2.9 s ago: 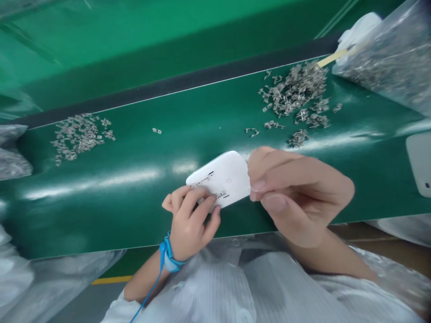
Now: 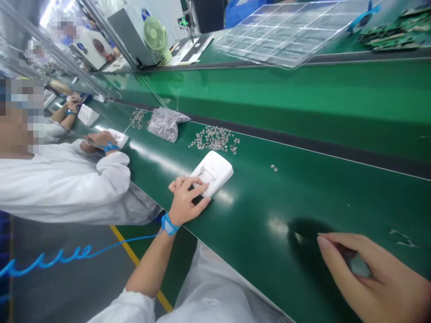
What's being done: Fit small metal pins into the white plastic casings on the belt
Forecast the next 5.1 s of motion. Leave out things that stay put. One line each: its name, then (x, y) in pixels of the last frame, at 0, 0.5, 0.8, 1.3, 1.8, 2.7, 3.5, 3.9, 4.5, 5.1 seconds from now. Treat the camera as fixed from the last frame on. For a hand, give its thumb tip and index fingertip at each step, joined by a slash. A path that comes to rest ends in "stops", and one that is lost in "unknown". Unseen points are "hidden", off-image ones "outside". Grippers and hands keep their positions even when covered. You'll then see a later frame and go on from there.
white plastic casing: (211, 175) (177, 170) (162, 160) (202, 159) (202, 159) hidden hidden hidden hidden hidden
white plastic casing: hidden hidden hidden hidden (362, 275) (330, 257) (340, 258) (342, 263) (348, 263) (345, 264)
small flat metal clip: (273, 168) (273, 168) (273, 168) (273, 168) (273, 168) (285, 158) (410, 233) (259, 141) stops
left hand: (208, 195)/(210, 187) (179, 183)/(178, 178) (162, 166)/(161, 165) (323, 203)/(314, 200) (325, 241)/(311, 225) (314, 231)/(301, 221) (319, 230)/(302, 215) (314, 235)/(299, 220) (305, 190)/(323, 171) (328, 238)/(332, 236)

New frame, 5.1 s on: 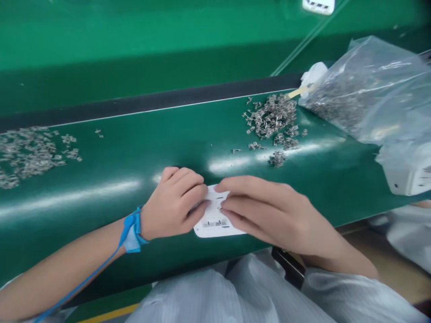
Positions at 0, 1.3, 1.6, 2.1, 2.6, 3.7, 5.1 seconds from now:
white plastic casing: (220, 212) (220, 210) (222, 209) (223, 212) (158, 208) (175, 202) (176, 203)
left hand: (204, 198)/(206, 194) (204, 200)/(199, 202) (205, 199)/(199, 203) (206, 201)/(200, 206) (138, 219)/(129, 223) (189, 213)/(192, 212) (192, 219)/(195, 213)
right hand: (230, 205)/(223, 209) (226, 216)/(227, 222) (226, 217)/(227, 223) (228, 201)/(223, 214) (315, 147)/(305, 146) (204, 220)/(204, 223) (204, 218)/(207, 224)

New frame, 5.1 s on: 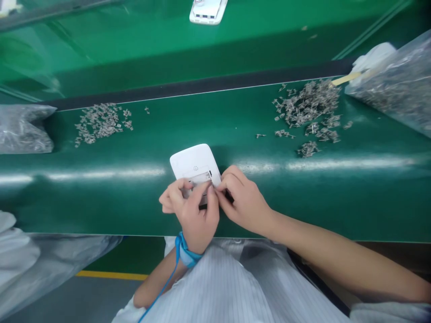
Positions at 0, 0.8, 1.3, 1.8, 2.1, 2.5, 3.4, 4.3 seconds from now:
white plastic casing: outside outside outside (390, 186) (256, 192) (245, 189) (247, 175) (247, 174)
right hand: (218, 188)/(221, 193) (219, 189)/(221, 193) (403, 152)/(396, 151) (375, 162)/outside (274, 176)/(277, 162) (260, 129)/(245, 129) (249, 153)/(239, 159) (235, 162)/(237, 159)

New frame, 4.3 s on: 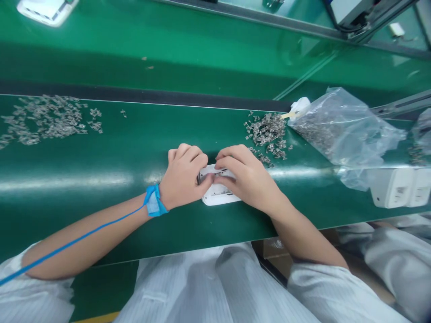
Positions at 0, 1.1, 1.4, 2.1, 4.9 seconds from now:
white plastic casing: (224, 185) (223, 181) (222, 182) (224, 181) outside
left hand: (209, 172)/(203, 173) (209, 171)/(206, 173) (210, 170)/(205, 174) (219, 184)/(216, 190) (90, 152)/(86, 137)
right hand: (218, 175)/(219, 172) (226, 178)/(221, 185) (225, 178)/(221, 186) (227, 172)/(223, 176) unknown

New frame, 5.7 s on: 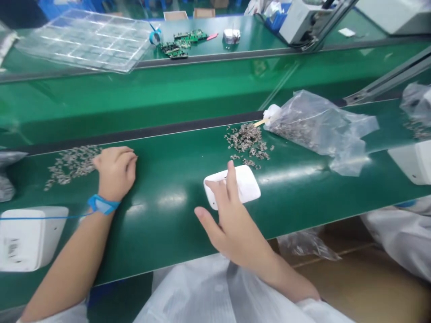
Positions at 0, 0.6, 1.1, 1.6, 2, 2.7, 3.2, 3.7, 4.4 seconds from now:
white plastic casing: (232, 187) (208, 193) (212, 185) (221, 195) (220, 194) (205, 175) (189, 173) (189, 184) (192, 197)
small flat metal clip: hidden hidden (220, 158) (121, 161) stops
left hand: (137, 161)/(138, 161) (206, 173)/(205, 177) (206, 175)/(203, 171) (212, 186)/(212, 182) (210, 185)/(209, 183) (194, 176)/(197, 162) (187, 171)/(196, 155) (187, 184)/(183, 182) (187, 184)/(191, 186)
right hand: (198, 214)/(203, 185) (209, 174)/(208, 178) (222, 159)/(222, 162) (222, 143)/(217, 133) (235, 144)/(232, 146) (234, 146)/(230, 144) (217, 167)/(211, 168) (206, 182)/(203, 183) (192, 182)/(196, 187)

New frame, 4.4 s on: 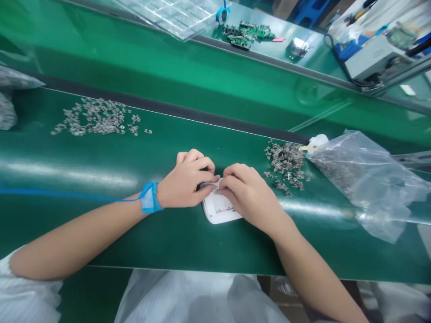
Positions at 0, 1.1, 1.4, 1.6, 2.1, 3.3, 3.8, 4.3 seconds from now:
white plastic casing: hidden hidden hidden hidden hidden hidden outside (403, 247)
right hand: (222, 183)/(222, 190) (235, 193)/(227, 192) (236, 206)/(234, 214) (235, 205)/(232, 217) (231, 204)/(232, 220) (264, 187)/(256, 188) outside (371, 215)/(405, 221)

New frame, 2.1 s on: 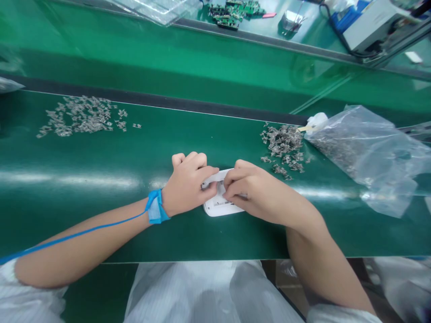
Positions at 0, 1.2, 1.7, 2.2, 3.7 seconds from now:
white plastic casing: hidden hidden outside (402, 219) (213, 207)
right hand: (227, 192)/(229, 208) (257, 171)/(250, 172) outside (373, 191)/(409, 194) (218, 196)/(212, 200)

